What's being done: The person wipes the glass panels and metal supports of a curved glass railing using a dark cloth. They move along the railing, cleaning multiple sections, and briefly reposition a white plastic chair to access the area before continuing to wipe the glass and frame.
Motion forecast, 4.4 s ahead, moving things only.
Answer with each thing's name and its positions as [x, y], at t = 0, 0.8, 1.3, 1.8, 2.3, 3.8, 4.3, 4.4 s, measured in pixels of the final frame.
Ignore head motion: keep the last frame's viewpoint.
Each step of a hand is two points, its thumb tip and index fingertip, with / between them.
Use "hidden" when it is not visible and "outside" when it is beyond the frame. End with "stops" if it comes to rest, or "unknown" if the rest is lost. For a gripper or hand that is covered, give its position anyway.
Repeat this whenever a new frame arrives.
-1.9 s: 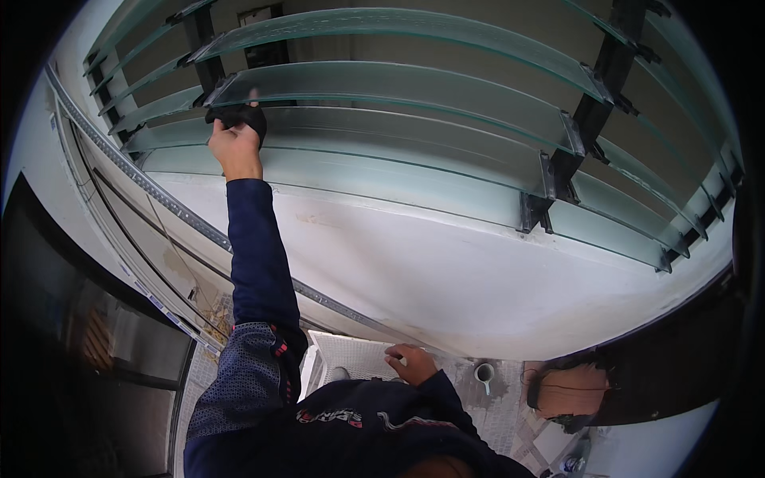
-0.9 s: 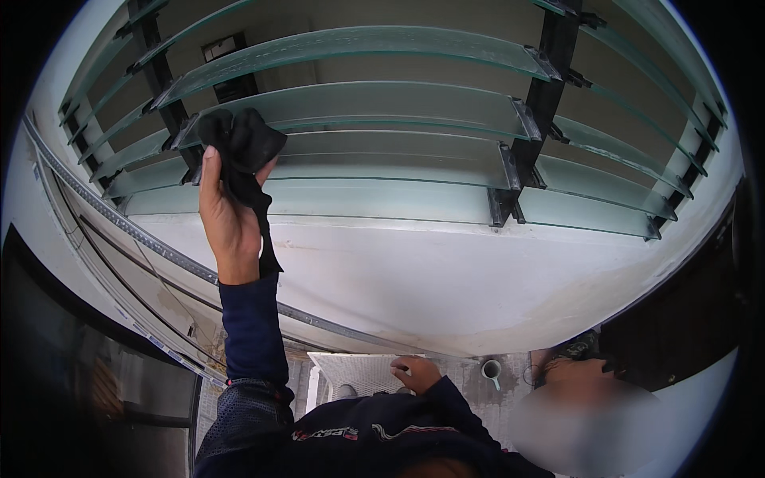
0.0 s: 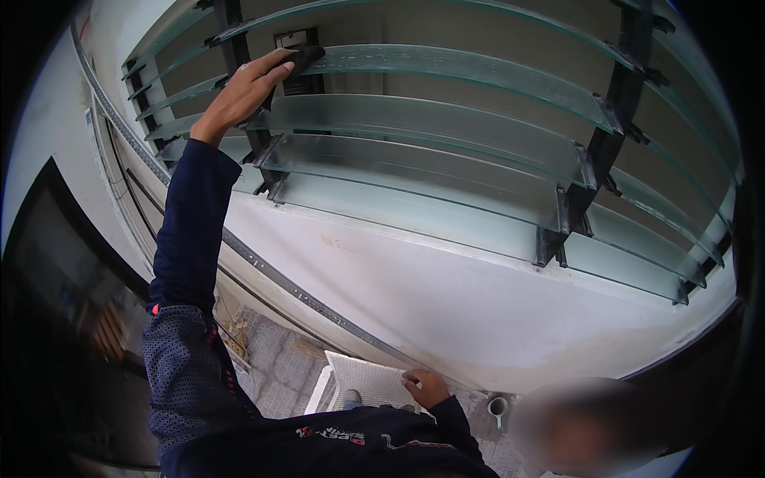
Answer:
dark cloth: [301, 59] [305, 49] [292, 49] [542, 92] [257, 70] [549, 106] [572, 129] [573, 107]
left hand: [281, 64]/[280, 53] [305, 55]/[299, 43] [300, 49]/[286, 49] [533, 92]/[512, 80] [257, 75]/[243, 73] [583, 89]/[573, 81] [600, 115]/[608, 107] [582, 97]/[591, 92]
right hand: [403, 383]/[405, 378] [408, 387]/[410, 382] [418, 386]/[419, 382] [408, 378]/[410, 372] [406, 382]/[407, 377] [428, 391]/[431, 387] [411, 395]/[415, 391] [402, 396]/[407, 391]

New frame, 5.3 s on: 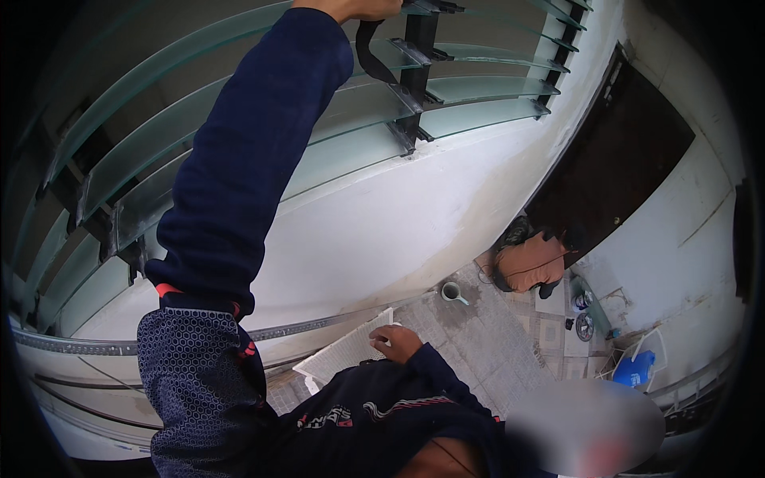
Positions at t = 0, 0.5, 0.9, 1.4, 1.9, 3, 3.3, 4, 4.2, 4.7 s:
dark cloth: [368, 36] [253, 39] [52, 201] [96, 178] [142, 125] [191, 83] [75, 176] [395, 21] [405, 30] [135, 74]
left hand: outside [232, 50]/[252, 20] [53, 220]/[41, 195] [69, 198]/[72, 172] [98, 131]/[105, 104] [148, 82]/[160, 60] [56, 181]/[54, 168] [406, 14]/[395, 9] [417, 32]/[402, 24] [131, 88]/[117, 80]
right hand: [373, 343]/[373, 338] [368, 351]/[368, 347] [354, 361]/[353, 357] [350, 355]/[349, 349] [368, 347]/[367, 342] [395, 340]/[395, 335] [388, 338]/[387, 333] [393, 334]/[392, 329] [400, 336]/[398, 331] [383, 336]/[381, 332]

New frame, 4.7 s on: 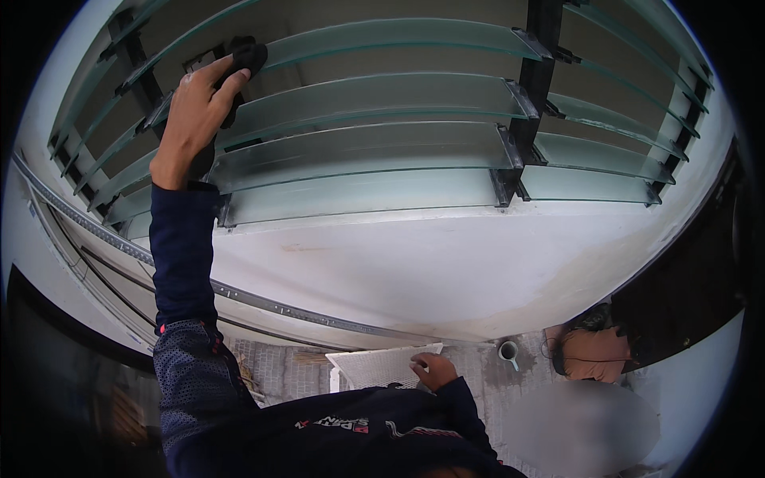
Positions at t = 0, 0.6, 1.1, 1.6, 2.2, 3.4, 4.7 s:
dark cloth: [244, 60] [326, 33] [508, 30] [234, 58] [151, 104] [124, 203] [190, 241]
left hand: [237, 72]/[227, 59] [319, 37]/[303, 24] [502, 34]/[483, 25] [229, 64]/[225, 58] [137, 115]/[138, 93] [121, 202]/[122, 192] [196, 265]/[182, 233]
right hand: [412, 367]/[413, 362] [415, 368]/[417, 363] [429, 373]/[430, 367] [412, 361]/[413, 355] [371, 366]/[372, 360] [379, 367]/[381, 361] [348, 343]/[348, 337]

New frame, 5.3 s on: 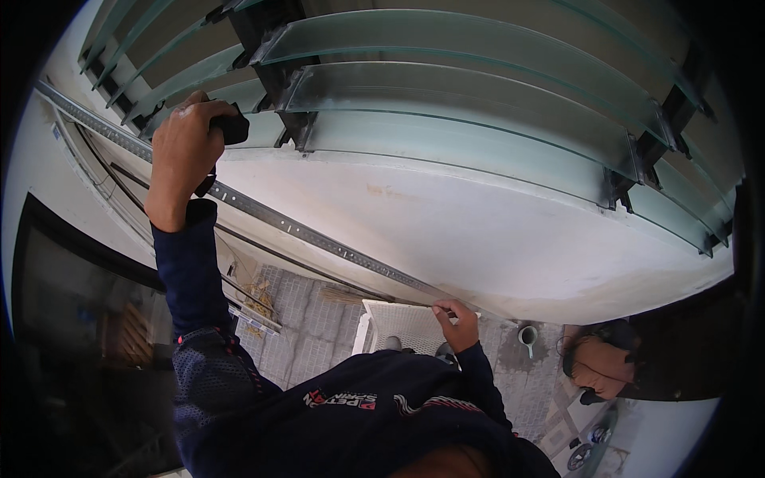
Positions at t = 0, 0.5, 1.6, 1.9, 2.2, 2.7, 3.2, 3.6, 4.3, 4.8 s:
dark cloth: [229, 127] [292, 112] [392, 268] [388, 286] [363, 281] [398, 141] [311, 89] [327, 82] [317, 80] [325, 69]
left hand: [213, 130]/[236, 104] [289, 113]/[289, 100] [380, 259]/[389, 250] [372, 302]/[382, 293] [373, 316]/[367, 306] [326, 322]/[325, 317] [346, 289]/[349, 283] [330, 265]/[334, 256] [314, 149]/[301, 141] [328, 160]/[317, 150]
right hand: [436, 309]/[435, 304] [426, 306]/[425, 300] [421, 301]/[423, 271] [388, 289]/[383, 274] [361, 285]/[357, 268] [393, 148]/[397, 116] [318, 101]/[327, 81] [344, 84]/[321, 72] [315, 91]/[318, 79] [324, 72]/[331, 60]

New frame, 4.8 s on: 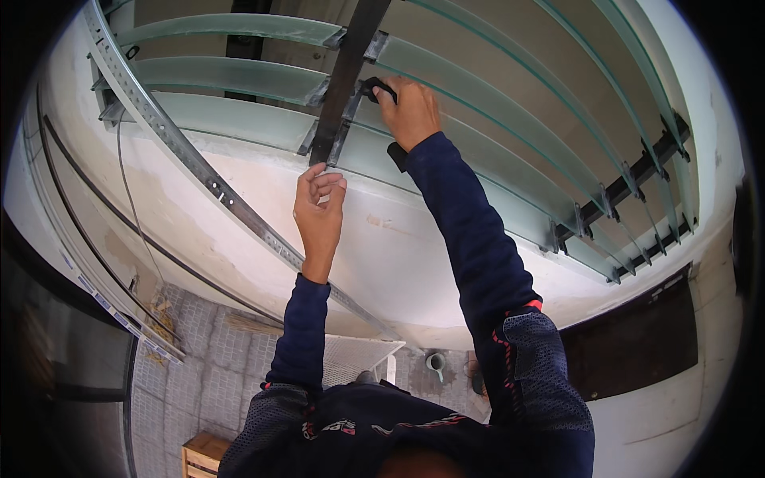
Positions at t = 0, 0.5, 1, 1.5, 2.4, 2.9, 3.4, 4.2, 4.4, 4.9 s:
dark cloth: [378, 91] [389, 94] [394, 104] [354, 130] [386, 151] [375, 164] [350, 134] [363, 149] [350, 169] [363, 162]
left hand: [343, 182]/[326, 167] [349, 186]/[338, 177] [344, 187]/[332, 178] [331, 200]/[324, 193] [333, 217]/[330, 212] [336, 197]/[328, 182] [335, 170]/[323, 153] [316, 196]/[318, 176] [314, 203]/[317, 185] [316, 223]/[320, 213]
right hand: [379, 94]/[385, 84] [392, 89]/[398, 80] [387, 100]/[390, 94] [358, 121]/[362, 110] [387, 147]/[386, 131] [375, 166]/[378, 152] [355, 141]/[354, 128] [370, 154]/[365, 142] [359, 161]/[347, 151] [367, 168]/[358, 155]

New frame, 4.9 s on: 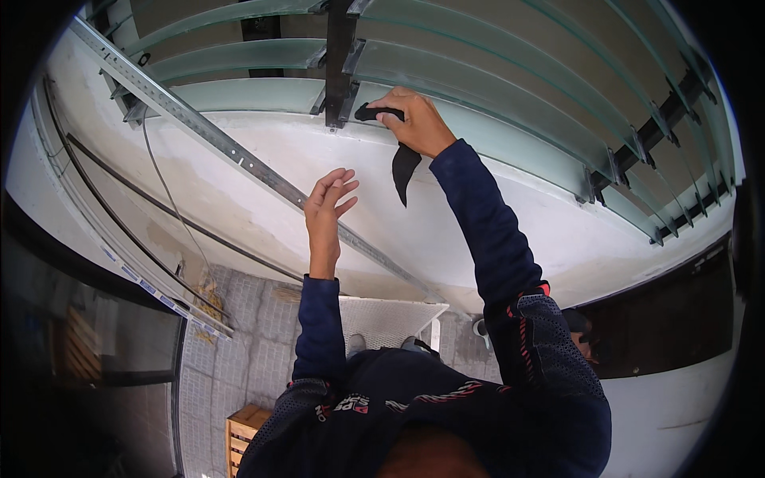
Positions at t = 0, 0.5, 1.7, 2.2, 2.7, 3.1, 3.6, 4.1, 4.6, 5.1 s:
dark cloth: [378, 116] [373, 109] [369, 110] [543, 156] [523, 246] [434, 251] outside outside outside outside
left hand: [337, 179]/[343, 170] [349, 185]/[356, 180] [355, 210]/[362, 205] [353, 234]/[357, 230] [394, 260]/[399, 252] [432, 241]/[436, 235] outside outside outside outside
right hand: [382, 121]/[372, 110] [381, 114]/[371, 104] [375, 121]/[370, 111] [541, 158]/[548, 151] [533, 237]/[533, 236] [440, 249]/[445, 234] [506, 277]/[512, 261] [497, 274]/[499, 263] [505, 285]/[505, 279] [496, 294]/[498, 288]

